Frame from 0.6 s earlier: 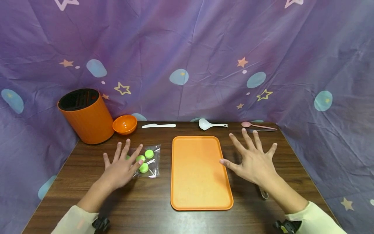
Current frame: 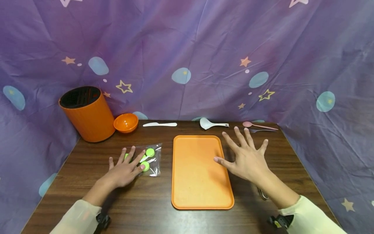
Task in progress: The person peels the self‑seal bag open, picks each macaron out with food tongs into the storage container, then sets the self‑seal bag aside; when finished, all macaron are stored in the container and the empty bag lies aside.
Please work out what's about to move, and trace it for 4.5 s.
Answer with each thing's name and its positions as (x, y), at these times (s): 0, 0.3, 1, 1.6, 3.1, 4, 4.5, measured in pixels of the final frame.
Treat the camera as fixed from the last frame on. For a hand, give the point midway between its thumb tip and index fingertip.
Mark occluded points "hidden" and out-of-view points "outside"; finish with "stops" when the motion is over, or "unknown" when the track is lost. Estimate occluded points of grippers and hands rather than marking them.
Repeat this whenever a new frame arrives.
right hand: (224, 143) (218, 144) (190, 141) (173, 142) (169, 143) (166, 144) (170, 142)

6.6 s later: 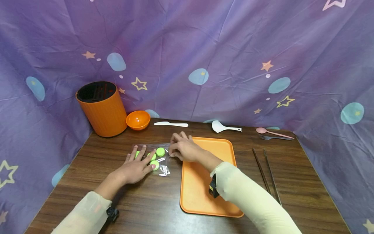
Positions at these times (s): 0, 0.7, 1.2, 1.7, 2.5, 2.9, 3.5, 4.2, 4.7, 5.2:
right hand: (176, 155) (174, 160) (175, 163) (176, 166) (180, 166) (180, 170) (179, 175) (190, 171) (211, 168) (234, 168)

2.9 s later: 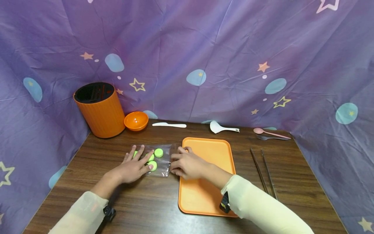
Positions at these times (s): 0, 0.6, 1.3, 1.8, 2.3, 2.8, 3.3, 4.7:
metal food tongs: (266, 178) (266, 178) (266, 178) (266, 178) (266, 178) (266, 180) (266, 178) (213, 163)
left hand: (160, 156) (160, 156) (153, 158) (144, 158) stops
right hand: (178, 170) (177, 176) (188, 172) (209, 168) (232, 168) (260, 171) (270, 174) (220, 163)

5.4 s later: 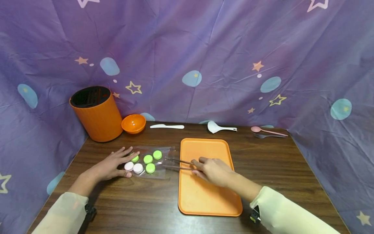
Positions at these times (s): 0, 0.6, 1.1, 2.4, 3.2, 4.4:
metal food tongs: (190, 166) (182, 163) (184, 162) (210, 157) stops
green macaron: (157, 155) (157, 155) (159, 154) (186, 146) stops
right hand: (198, 167) (192, 165) (193, 165) (217, 159) stops

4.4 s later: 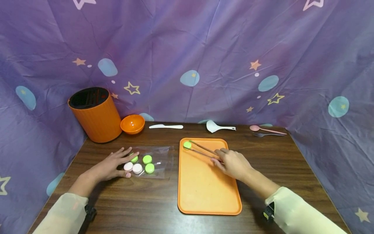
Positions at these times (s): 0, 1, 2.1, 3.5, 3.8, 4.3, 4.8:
metal food tongs: (210, 154) (186, 171) (188, 165) (221, 155) (220, 155) (221, 155) (210, 159)
green macaron: (150, 168) (150, 168) (161, 160) (197, 145) stops
right hand: (218, 157) (195, 172) (198, 167) (229, 158) (228, 158) (230, 158) (218, 160)

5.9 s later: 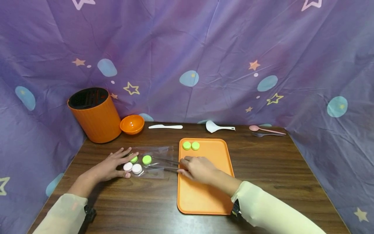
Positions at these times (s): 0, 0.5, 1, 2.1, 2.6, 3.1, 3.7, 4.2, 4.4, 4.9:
metal food tongs: (176, 166) (173, 165) (178, 165) (204, 160) (219, 155) (228, 155) (227, 156) (227, 157) (228, 157) (223, 155)
green macaron: (147, 160) (147, 159) (152, 160) (177, 150) (194, 144) (204, 143) (204, 145) stops
right hand: (187, 168) (184, 167) (189, 167) (213, 160) (228, 157) (235, 156) (234, 158) (235, 158) (235, 158) (231, 157)

